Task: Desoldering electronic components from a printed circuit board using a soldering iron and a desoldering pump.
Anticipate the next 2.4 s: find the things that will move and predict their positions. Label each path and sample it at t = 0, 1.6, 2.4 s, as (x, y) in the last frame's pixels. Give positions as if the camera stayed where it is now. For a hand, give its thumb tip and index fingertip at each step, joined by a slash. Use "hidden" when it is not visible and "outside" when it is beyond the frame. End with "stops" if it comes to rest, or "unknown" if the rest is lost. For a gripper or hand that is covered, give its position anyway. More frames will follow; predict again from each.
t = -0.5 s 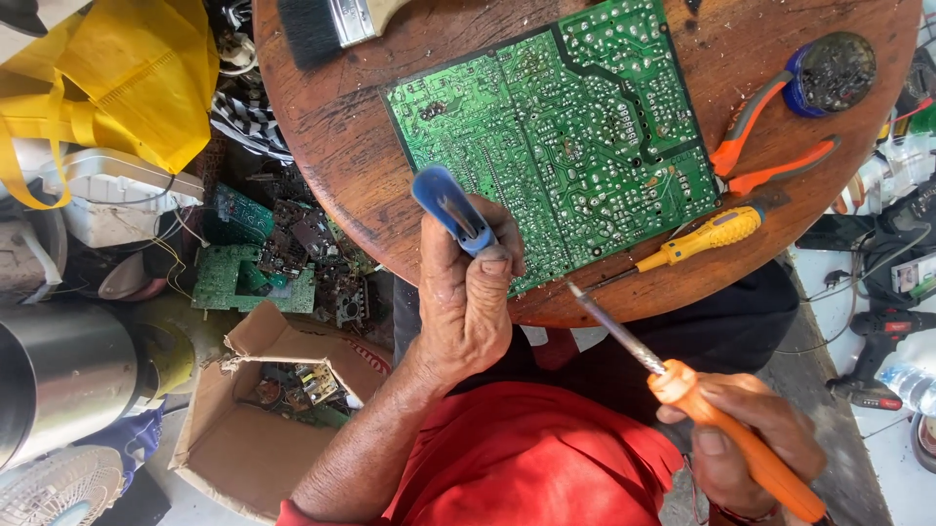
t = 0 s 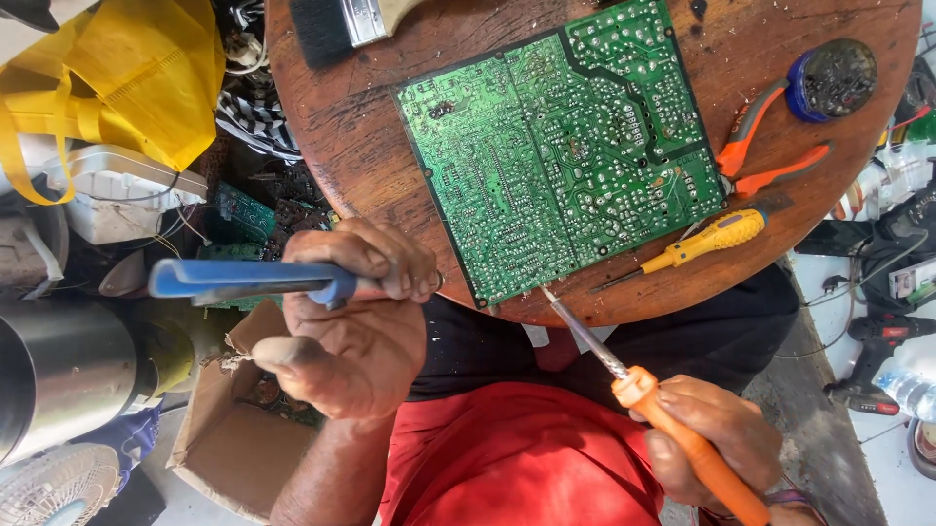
blue desoldering pump: (300, 282) (417, 280) (411, 326)
orange-handled soldering iron: (654, 406) (676, 414) (707, 446)
large green circuit board: (562, 153) (562, 153) (592, 133)
left hand: (266, 349)/(374, 277) (474, 292)/(437, 270) (471, 287)/(455, 265)
right hand: (654, 432)/(670, 400) (671, 444)/(689, 416) (699, 480)/(725, 450)

